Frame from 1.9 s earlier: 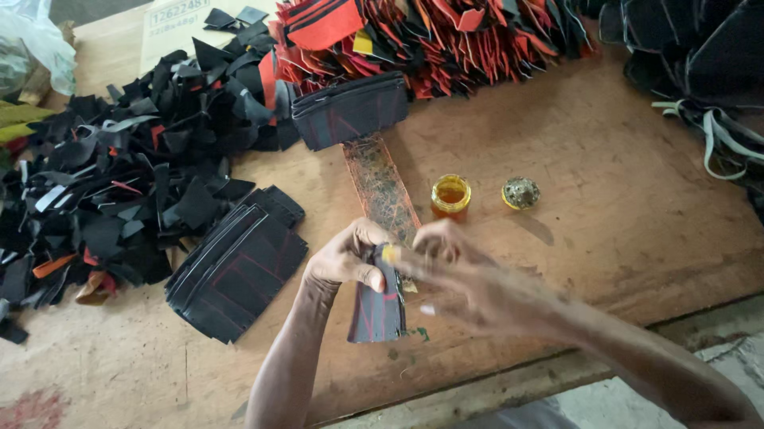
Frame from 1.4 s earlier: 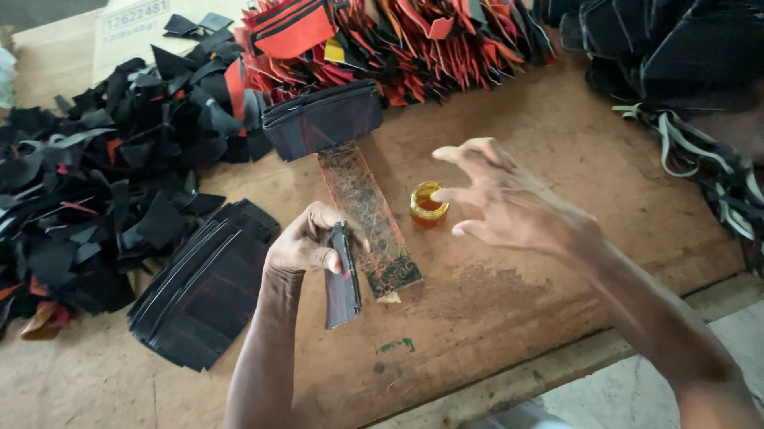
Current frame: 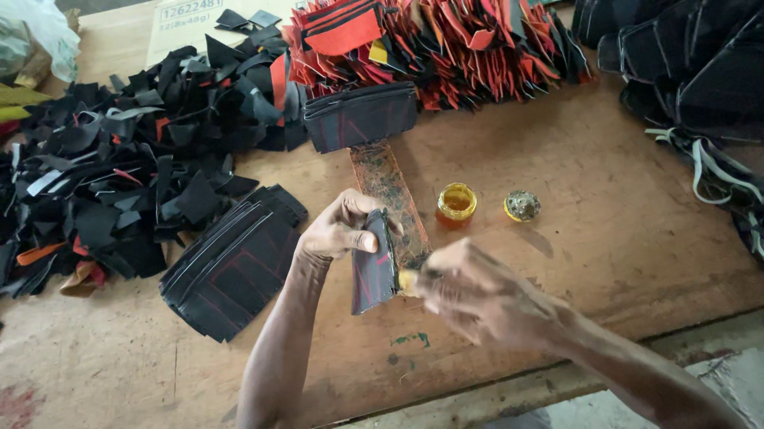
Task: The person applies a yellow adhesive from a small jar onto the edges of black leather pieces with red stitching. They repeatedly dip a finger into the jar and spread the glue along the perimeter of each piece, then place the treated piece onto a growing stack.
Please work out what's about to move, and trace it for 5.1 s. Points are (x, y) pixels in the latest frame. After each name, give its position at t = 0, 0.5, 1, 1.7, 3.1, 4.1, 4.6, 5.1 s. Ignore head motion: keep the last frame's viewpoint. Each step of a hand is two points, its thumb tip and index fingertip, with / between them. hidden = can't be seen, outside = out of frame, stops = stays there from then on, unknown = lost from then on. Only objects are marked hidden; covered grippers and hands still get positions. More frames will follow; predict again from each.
bundle of black leather pieces with red stitching: (374, 267) (383, 272) (376, 276) (373, 279) (364, 282) (357, 241) stops
left hand: (372, 252)/(392, 232) (392, 260)/(410, 241) (411, 271)/(418, 256) (410, 274)/(414, 260) (398, 273)/(408, 252) (407, 278)/(411, 275) stops
right hand: (426, 309)/(401, 284) (445, 284)/(413, 267) (465, 240)/(436, 227) (469, 250)/(436, 240) (457, 305)/(422, 267) (468, 304)/(451, 238) (463, 301)/(448, 243) (459, 292)/(439, 251)

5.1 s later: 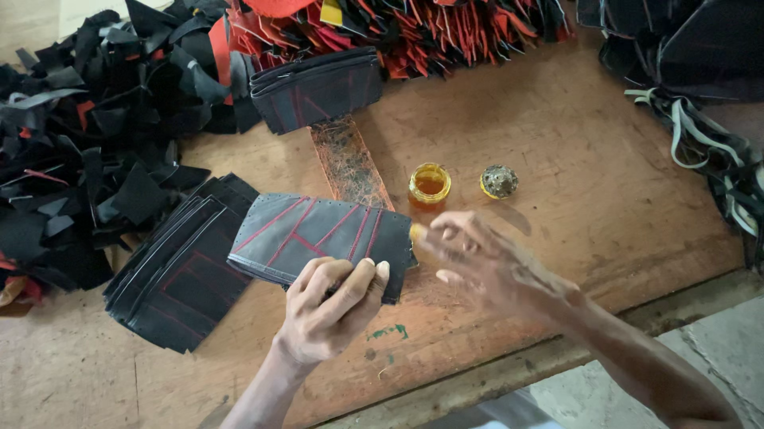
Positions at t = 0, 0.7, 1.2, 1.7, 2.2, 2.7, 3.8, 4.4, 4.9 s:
bundle of black leather pieces with red stitching: (322, 243) (315, 238) (311, 238) (310, 239) (350, 286) (334, 311) (355, 314) (343, 313) (335, 300)
left hand: (381, 277)/(381, 273) (374, 269)/(375, 262) (369, 271)/(372, 254) (370, 265)/(367, 253) (321, 268)/(320, 241) (321, 268)/(340, 254) (348, 289)/(363, 262) (337, 283)/(354, 268) (328, 269)/(345, 253)
right hand: (439, 281)/(415, 241) (456, 283)/(402, 278) (430, 306)/(398, 267) (435, 304)/(390, 302) (460, 227)/(441, 192) (455, 221)/(435, 184) (416, 313)/(398, 207) (395, 310)/(362, 241) (383, 311)/(346, 271)

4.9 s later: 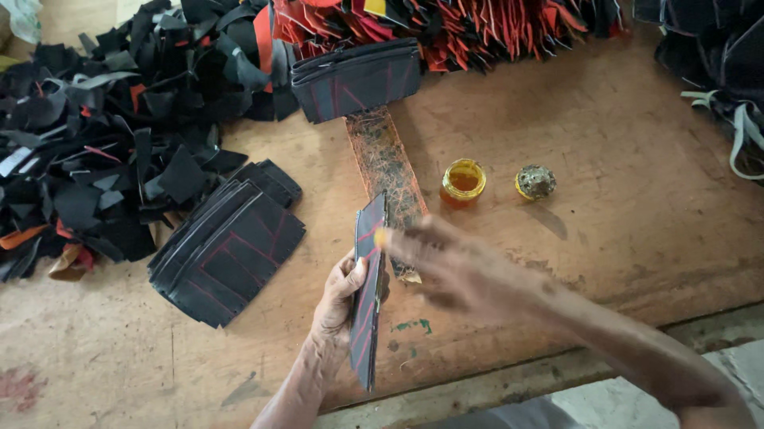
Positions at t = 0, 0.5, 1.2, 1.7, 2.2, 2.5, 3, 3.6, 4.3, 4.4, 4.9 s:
bundle of black leather pieces with red stitching: (369, 290) (369, 289) (379, 255) (399, 238) (399, 239) (398, 237) (383, 227) (385, 227) (407, 257) stops
left hand: (365, 259)/(381, 245) (366, 261)/(377, 246) (361, 256)/(371, 226) (398, 258)/(393, 213) (399, 259)/(398, 215) (398, 257)/(398, 213) (384, 247)/(386, 207) (384, 248)/(386, 208) (404, 277)/(396, 208) stops
right hand: (416, 305)/(384, 262) (418, 295)/(375, 264) (483, 241)/(469, 192) (492, 228)/(469, 194) (535, 185)/(544, 142) (462, 318)/(445, 209) (436, 323)/(413, 259) (439, 282)/(404, 260) (499, 214)/(474, 178) (503, 213)/(475, 180) (492, 228)/(471, 182)

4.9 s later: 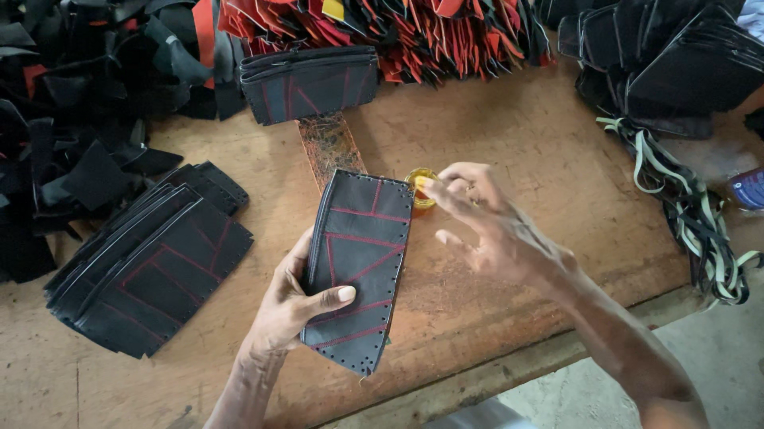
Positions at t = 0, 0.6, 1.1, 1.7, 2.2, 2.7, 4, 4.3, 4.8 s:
bundle of black leather pieces with red stitching: (357, 271) (349, 264) (347, 260) (337, 253) (329, 248) (312, 244) (340, 281) (341, 289) (335, 290)
left hand: (355, 295)/(340, 217) (350, 290)/(335, 217) (346, 288)/(328, 215) (339, 277)/(319, 212) (335, 271)/(309, 212) (296, 244)/(297, 215) (339, 302)/(330, 280) (345, 312)/(334, 292) (342, 315)/(328, 293)
right hand: (440, 237)/(422, 191) (434, 295)/(395, 266) (428, 333)/(388, 315) (424, 316)/(382, 297) (416, 320)/(375, 316) (445, 263)/(434, 222) (500, 236)/(542, 184) (442, 312)/(426, 208) (442, 313)/(419, 257)

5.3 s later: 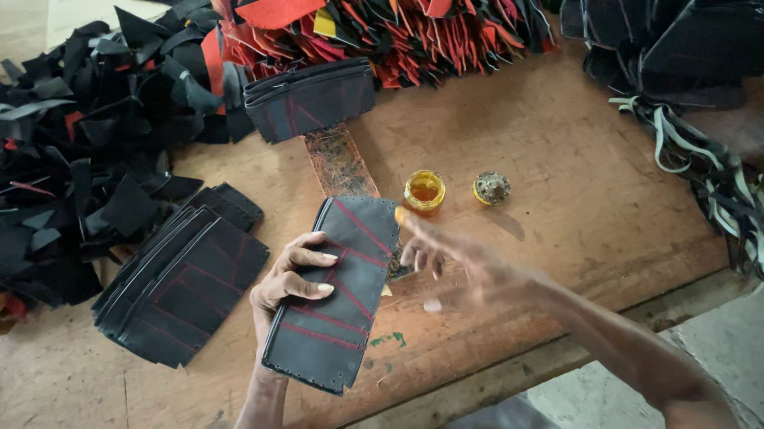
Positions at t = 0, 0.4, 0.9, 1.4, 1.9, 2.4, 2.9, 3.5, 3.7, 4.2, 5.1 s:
bundle of black leather pieces with red stitching: (332, 293) (333, 292) (333, 288) (327, 278) (317, 270) (309, 270) (309, 270) (303, 269) (297, 269) (293, 247) (283, 273)
left hand: (338, 316)/(327, 297) (339, 313)/(327, 294) (334, 310)/(326, 292) (330, 300)/(320, 282) (321, 293)/(312, 277) (319, 291)/(306, 276) (318, 293)/(306, 276) (314, 295)/(300, 278) (297, 273)/(289, 266) (291, 271)/(282, 233) (332, 294)/(304, 263)
right hand: (425, 312)/(406, 212) (425, 302)/(410, 206) (421, 325)/(401, 246) (413, 323)/(394, 267) (407, 343)/(366, 334) (409, 344)/(371, 326) (399, 345)/(363, 293) (402, 366)/(374, 336) (407, 360)/(379, 338) (442, 228)/(429, 195) (409, 307)/(397, 222)

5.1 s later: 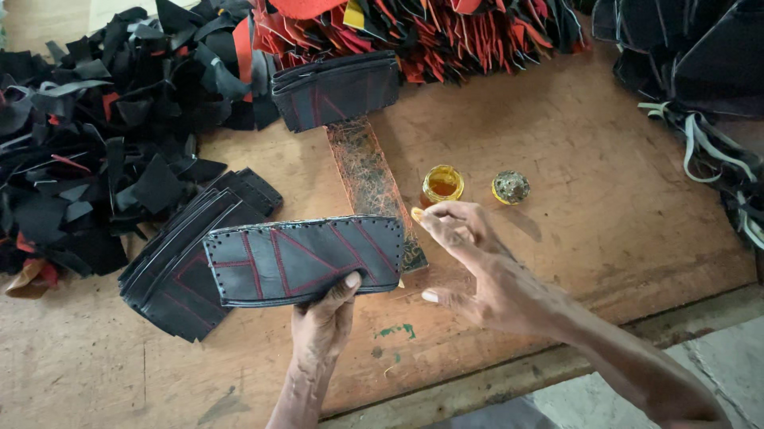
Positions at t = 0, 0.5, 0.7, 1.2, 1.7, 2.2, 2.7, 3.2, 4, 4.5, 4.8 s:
bundle of black leather pieces with red stitching: (306, 260) (306, 266) (308, 266) (304, 274) (323, 300) (338, 313) (302, 259) (313, 247) (335, 242) stops
left hand: (352, 283)/(326, 251) (356, 283)/(331, 251) (356, 284)/(333, 252) (357, 279)/(343, 259) (358, 279)/(352, 261) (364, 288)/(361, 265) (343, 281)/(315, 247) (327, 284)/(317, 256) (339, 266)/(347, 248) (343, 257)/(347, 249) (344, 255)/(346, 252)
right hand: (427, 299)/(420, 214) (423, 294)/(406, 222) (430, 281)/(408, 226) (431, 276)/(424, 213) (437, 330)/(416, 246) (495, 299)/(417, 233) (486, 227)/(479, 174) (461, 223)/(444, 191) (471, 263)/(485, 187) (409, 300)/(376, 256) (415, 281)/(379, 257)

